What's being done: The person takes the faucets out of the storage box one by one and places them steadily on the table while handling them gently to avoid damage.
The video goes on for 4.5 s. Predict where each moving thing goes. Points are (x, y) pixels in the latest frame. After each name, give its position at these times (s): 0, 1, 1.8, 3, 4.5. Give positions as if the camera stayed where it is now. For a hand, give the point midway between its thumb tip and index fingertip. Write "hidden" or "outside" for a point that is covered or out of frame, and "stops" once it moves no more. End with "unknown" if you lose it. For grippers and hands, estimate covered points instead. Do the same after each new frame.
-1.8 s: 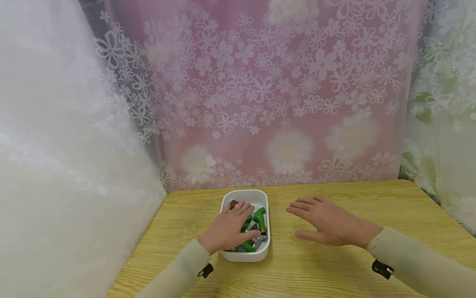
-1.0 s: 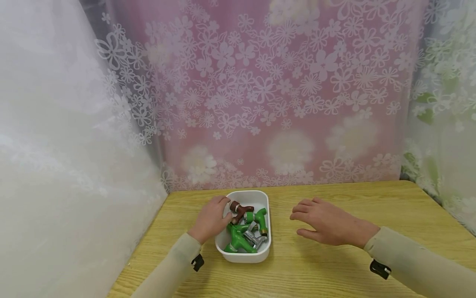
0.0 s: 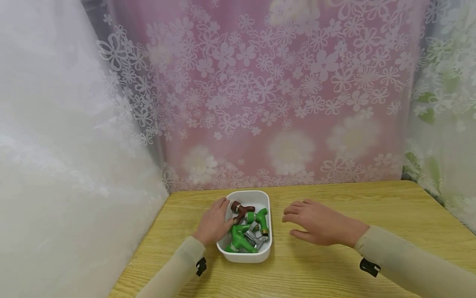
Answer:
green faucet: (240, 240) (240, 240) (240, 240) (238, 244) (256, 226)
right hand: (290, 226) (257, 227) (240, 240) (242, 243) (258, 225)

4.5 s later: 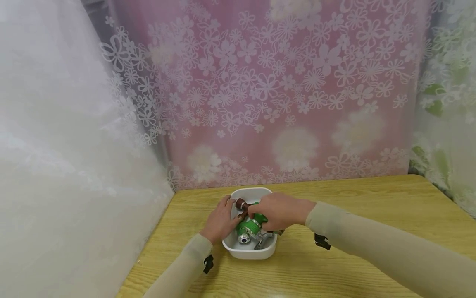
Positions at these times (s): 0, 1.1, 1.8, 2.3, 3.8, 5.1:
green faucet: (260, 223) (287, 212) (287, 213) (293, 211) (288, 218) (287, 218)
right hand: (262, 223) (285, 212) (289, 213) (296, 212) (291, 217) (290, 218)

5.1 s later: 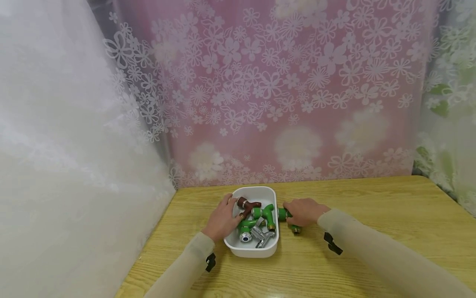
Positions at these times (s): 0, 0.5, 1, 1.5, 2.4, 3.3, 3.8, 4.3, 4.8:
right hand: (292, 217) (290, 213) (288, 210) (281, 207) (264, 215) (259, 229) (262, 232) stops

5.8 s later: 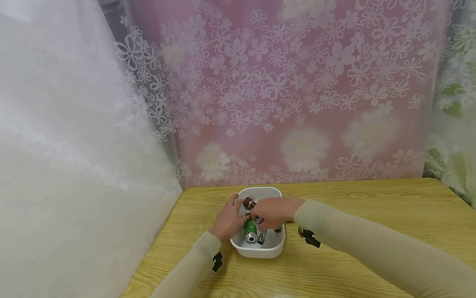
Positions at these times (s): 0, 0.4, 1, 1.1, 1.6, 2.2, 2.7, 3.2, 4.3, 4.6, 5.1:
silver faucet: (262, 228) (265, 220) (281, 210) (284, 209) (302, 212) (316, 218) (319, 219) (320, 220) (319, 223) stops
right hand: (263, 227) (265, 219) (281, 208) (285, 208) (302, 210) (315, 216) (318, 218) (318, 218) (315, 224) (316, 225) (316, 221)

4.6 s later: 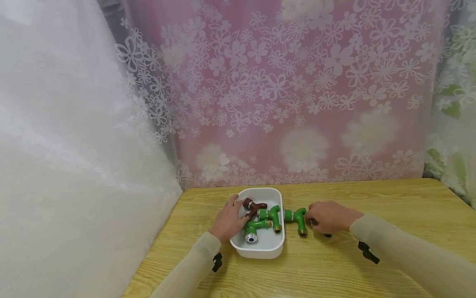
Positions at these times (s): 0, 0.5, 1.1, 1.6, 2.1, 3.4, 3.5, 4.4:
right hand: (316, 226) (315, 221) (318, 223) (317, 223) (317, 222) (316, 221) (316, 221) (313, 213)

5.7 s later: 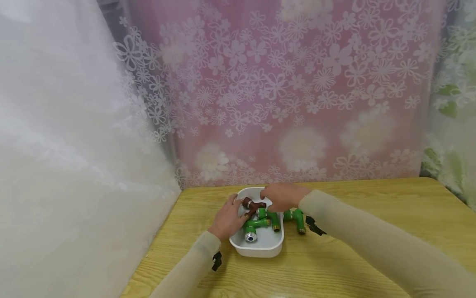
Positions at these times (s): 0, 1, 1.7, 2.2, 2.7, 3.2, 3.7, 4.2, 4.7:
green faucet: (271, 216) (271, 216) (271, 217) (271, 216) (269, 216) (268, 215) (263, 212) (260, 210) (265, 208)
right hand: (270, 205) (268, 211) (268, 215) (269, 216) (268, 214) (266, 214) (259, 210) (256, 208) (262, 206)

